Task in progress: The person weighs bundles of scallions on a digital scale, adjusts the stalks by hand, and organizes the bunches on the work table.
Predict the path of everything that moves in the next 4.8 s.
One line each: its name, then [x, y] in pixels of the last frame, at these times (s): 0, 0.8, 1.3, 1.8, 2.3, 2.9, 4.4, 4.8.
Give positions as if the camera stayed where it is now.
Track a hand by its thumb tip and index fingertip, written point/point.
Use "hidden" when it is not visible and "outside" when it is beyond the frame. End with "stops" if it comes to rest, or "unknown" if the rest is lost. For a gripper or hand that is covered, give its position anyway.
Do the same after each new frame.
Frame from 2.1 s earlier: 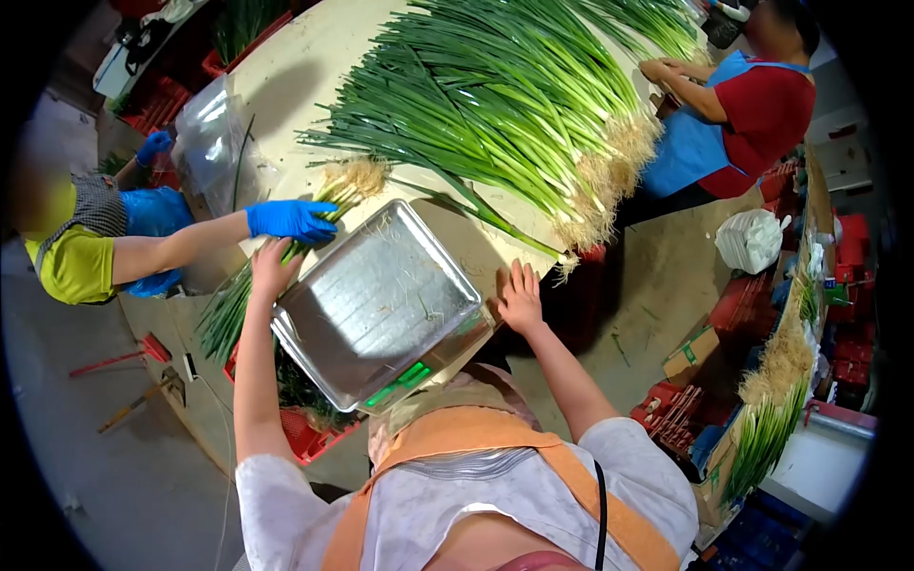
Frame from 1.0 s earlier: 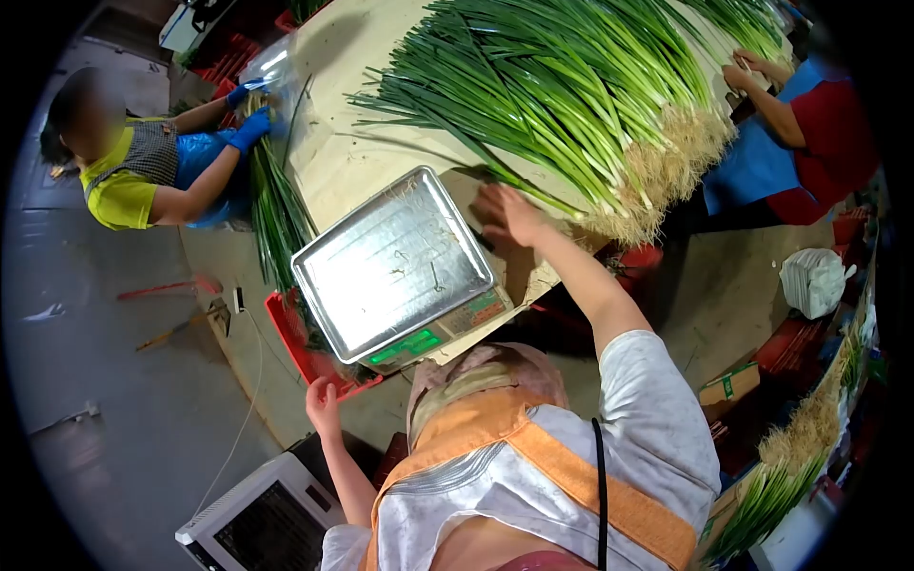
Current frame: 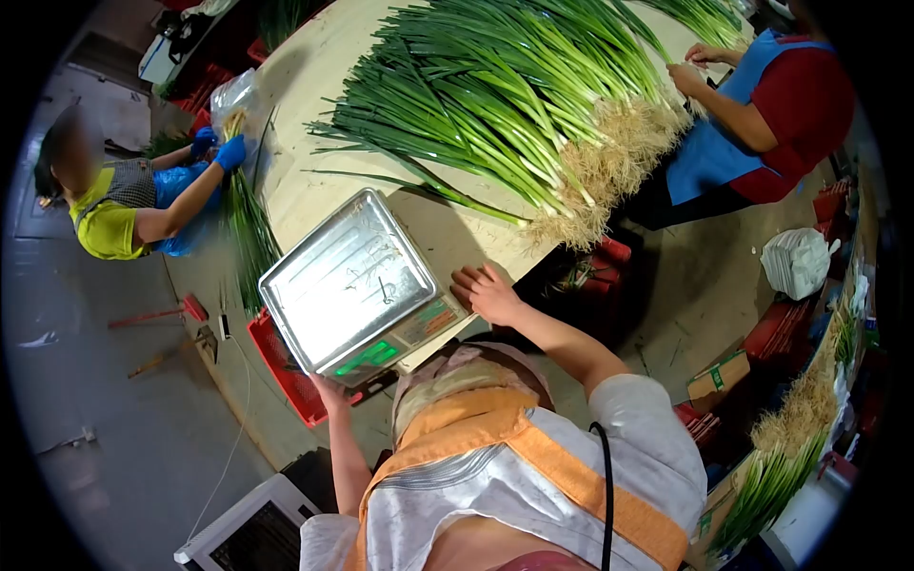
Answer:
left hand: [310, 373]/[319, 368] [311, 390]/[319, 384] [320, 421]/[325, 417] [343, 438]/[351, 435] [352, 434]/[360, 438] [366, 436]/[371, 442] [375, 319]/[356, 290] [368, 325]/[336, 287]
right hand: [477, 298]/[465, 281] [602, 270]/[603, 254] [574, 101]/[574, 73] [565, 99]/[569, 81] [539, 127]/[552, 81] [545, 149]/[531, 113] [427, 225]/[428, 210] [503, 237]/[503, 203]

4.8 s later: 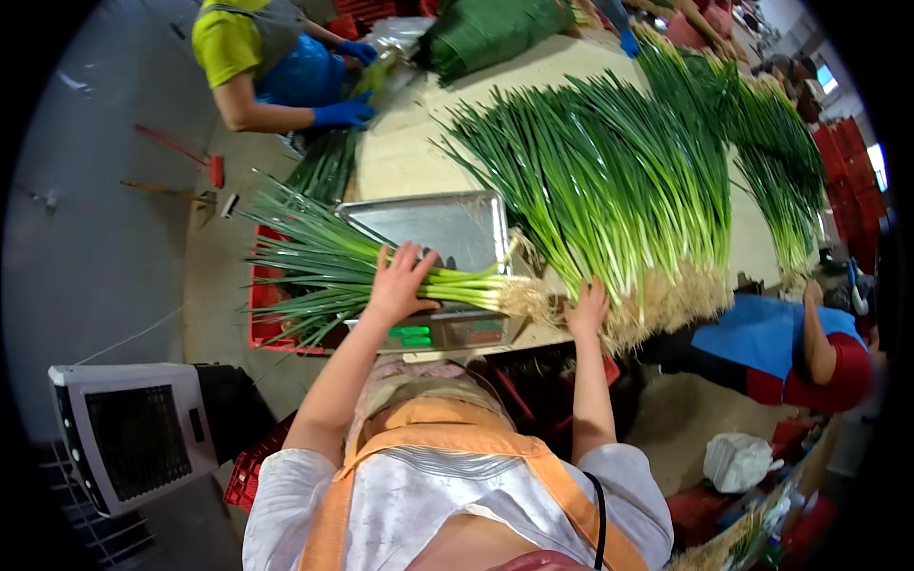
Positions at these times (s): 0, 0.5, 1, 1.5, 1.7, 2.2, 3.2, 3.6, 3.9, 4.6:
thick bunch of scallions: [393, 280] [396, 275] [396, 275] [396, 275] [396, 275] [396, 275] [374, 278] [387, 271] [387, 278] [374, 277]
few scallion stalks: hidden [557, 247] [541, 229] [529, 202] [587, 175] [416, 199] hidden hidden hidden hidden
left hand: [433, 303]/[434, 253] [382, 316]/[363, 280] [318, 351]/[299, 336] [310, 365]/[295, 352] [309, 368]/[296, 357] [321, 359]/[312, 349] [373, 297]/[360, 262] [412, 303]/[421, 257] [418, 298]/[419, 257] [396, 285]/[384, 229]
right hand: [568, 305]/[584, 279] [572, 296]/[582, 284] [569, 289]/[577, 281] [586, 248]/[598, 242] [643, 231]/[648, 226] [510, 259]/[512, 248] [487, 271]/[490, 236] [481, 310]/[475, 269] [485, 292]/[479, 255] [549, 225]/[548, 214]

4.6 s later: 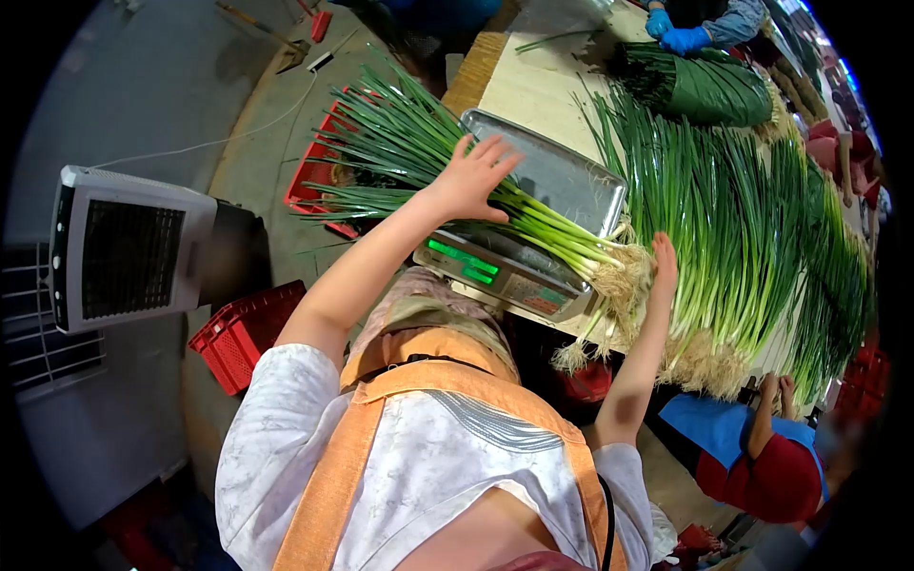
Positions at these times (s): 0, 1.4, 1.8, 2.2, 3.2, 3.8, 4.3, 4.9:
thick bunch of scallions: [486, 197] [534, 202] [591, 94] [538, 92] [613, 93] stops
handful of scallions: hidden hidden hidden [624, 255] [679, 265] [696, 355] [684, 345] [690, 292]
single scallion: hidden hidden hidden hidden hidden hidden [644, 320] [639, 278]
left hand: [502, 216]/[522, 156] [515, 222]/[558, 206] [548, 113]/[575, 85] [521, 113]/[539, 80] [432, 152]/[434, 125] [600, 358]/[616, 339] [603, 388]/[604, 354] [612, 345]/[609, 328]
right hand: [663, 243]/[661, 231] [659, 308]/[645, 289] [631, 365]/[622, 351] [590, 379]/[586, 373] [649, 327]/[661, 329] [651, 368]/[643, 358] [628, 349]/[624, 333] [624, 311]/[628, 294]

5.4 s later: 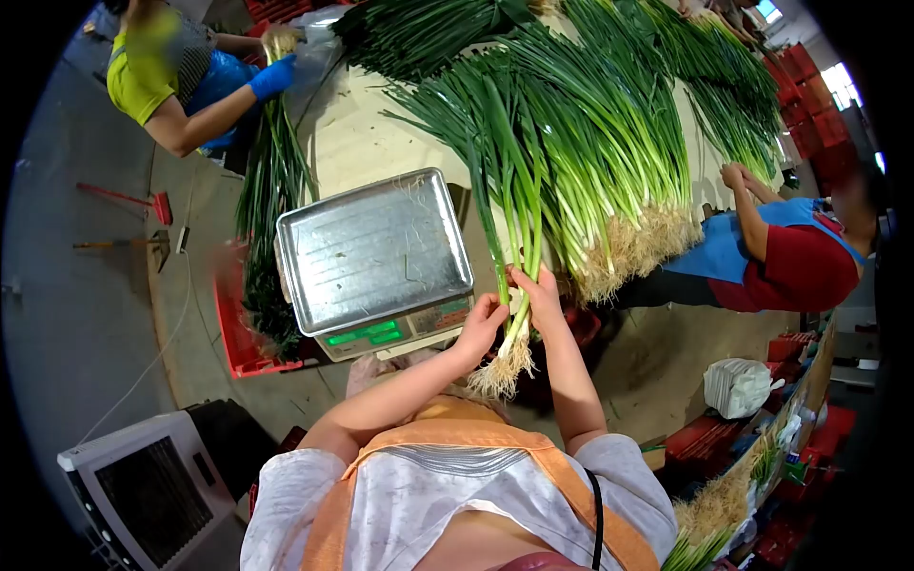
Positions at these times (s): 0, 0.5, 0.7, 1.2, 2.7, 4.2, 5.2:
handful of scallions: [523, 228] [516, 207] stops
single scallion: [493, 243] [459, 213] [503, 221] [519, 226] [551, 226] [562, 259] [574, 254]
left hand: [505, 306]/[503, 298] [500, 286]/[491, 278] [505, 291]/[493, 284] [503, 289]/[510, 303] [494, 292]/[487, 299] [519, 309]/[531, 326] [530, 314]/[532, 311]
right hand: [514, 271]/[517, 260] [517, 249]/[525, 228] [492, 256]/[502, 257] [514, 241]/[510, 256] [538, 254]/[522, 252] [590, 331]/[606, 322] [556, 305]/[541, 316]

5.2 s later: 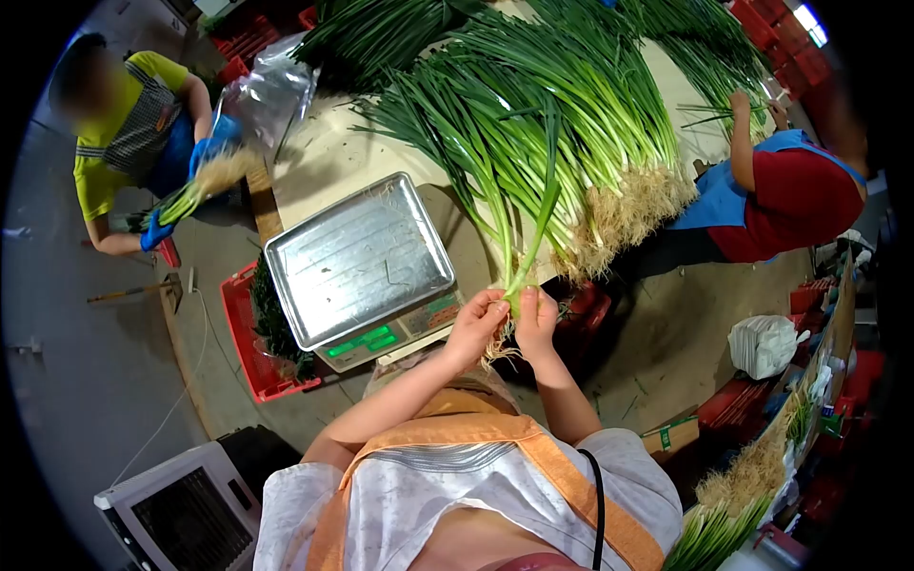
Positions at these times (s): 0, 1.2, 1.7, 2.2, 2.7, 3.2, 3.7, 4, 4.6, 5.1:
single scallion: [540, 231] [563, 244] [572, 252] [568, 243] [572, 256] [521, 245] [504, 251] [571, 266] [608, 469] [753, 509]
left hand: [504, 300]/[508, 297] [493, 335]/[482, 330] [483, 331]/[470, 321] [483, 332]/[469, 323] [478, 331]/[465, 326] [462, 321]/[461, 336] [482, 328]/[485, 332] [509, 358]/[511, 335] [531, 421]/[535, 411] [518, 407]/[518, 402]
right hand: [527, 286]/[516, 300] [560, 268]/[554, 267] [551, 275]/[541, 261] [540, 273]/[537, 265] [539, 275]/[533, 269] [591, 270]/[588, 268] [508, 296]/[495, 288] [580, 299]/[570, 295] [591, 468]/[590, 468] [747, 508]/[747, 502]

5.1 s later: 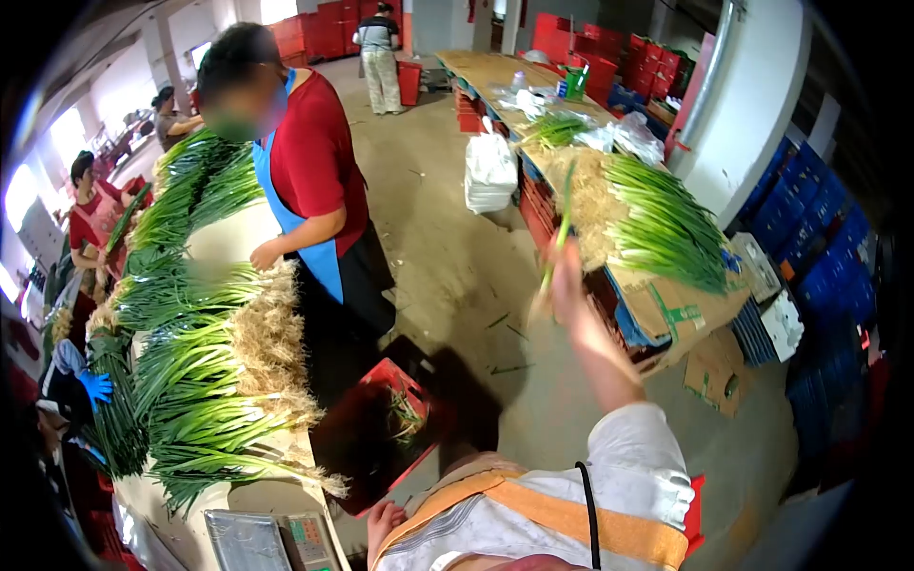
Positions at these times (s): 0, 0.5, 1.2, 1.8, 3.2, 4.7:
left hand: [389, 503]/[391, 499] [398, 472]/[398, 471] [429, 483]/[417, 479] outside outside outside
right hand: [555, 241]/[554, 238] [454, 297]/[448, 279] [488, 429]/[484, 434] [347, 478]/[337, 465] [246, 454]/[234, 444] [259, 455]/[233, 434]

